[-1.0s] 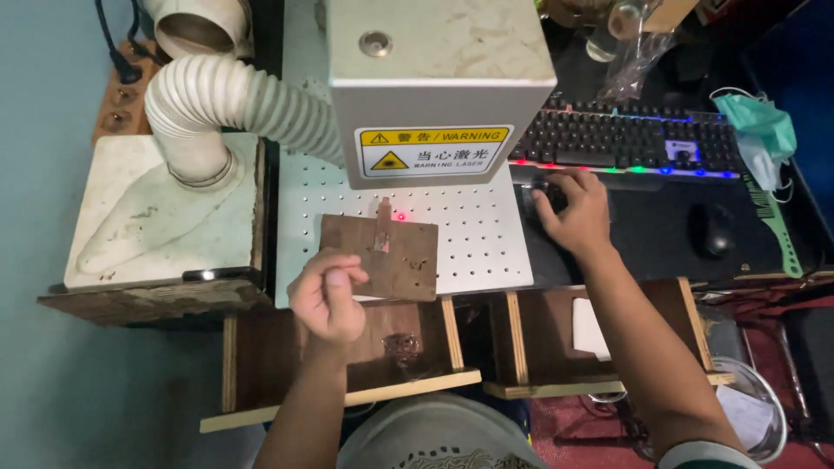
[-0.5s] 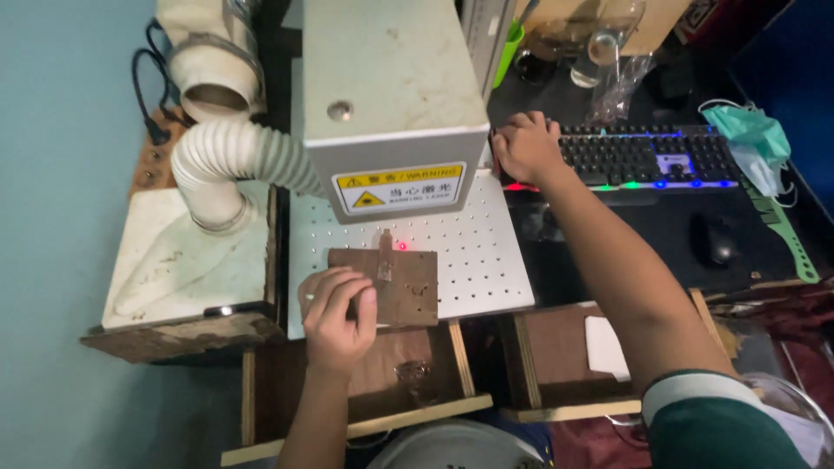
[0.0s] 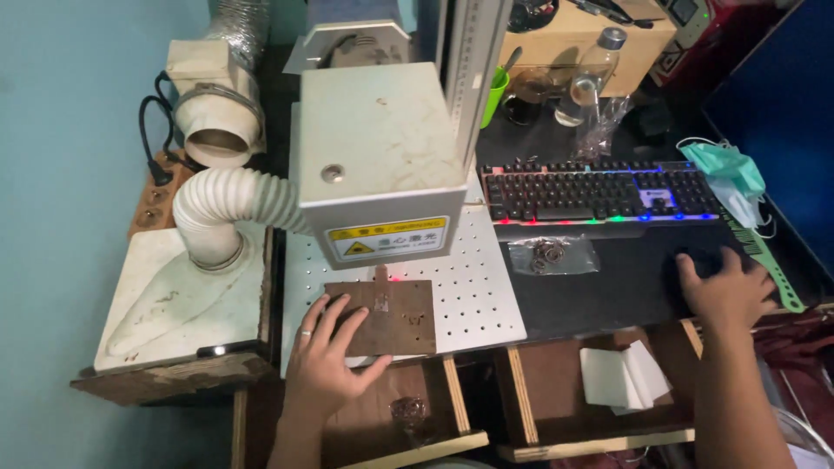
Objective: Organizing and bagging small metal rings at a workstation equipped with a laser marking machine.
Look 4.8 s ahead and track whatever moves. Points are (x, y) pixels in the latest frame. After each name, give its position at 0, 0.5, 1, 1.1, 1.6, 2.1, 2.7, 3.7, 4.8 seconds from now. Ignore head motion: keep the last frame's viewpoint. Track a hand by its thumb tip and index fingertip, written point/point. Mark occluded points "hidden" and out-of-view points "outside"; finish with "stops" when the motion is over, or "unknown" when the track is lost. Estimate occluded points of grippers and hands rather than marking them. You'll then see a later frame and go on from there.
black computer mouse: (701, 267) (690, 263) (687, 259) (684, 260) (689, 259) (687, 260) (676, 260) stops
right hand: (681, 253)/(720, 246) (683, 260)/(694, 242) (677, 262)/(690, 241) (673, 264)/(684, 243) (680, 261)/(692, 243) (679, 261)/(691, 244) (668, 264)/(677, 243) (669, 265)/(694, 236) (697, 208)/(692, 196)

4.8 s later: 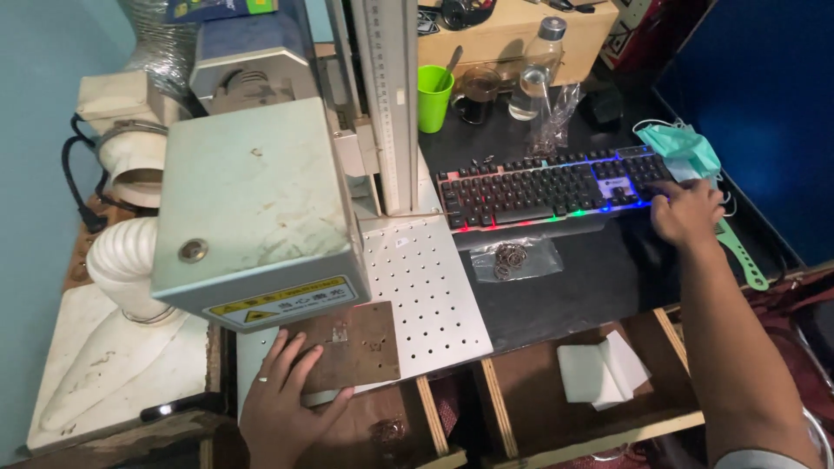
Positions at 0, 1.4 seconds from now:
right hand: (659, 195)/(654, 181) (644, 251)/(656, 231)

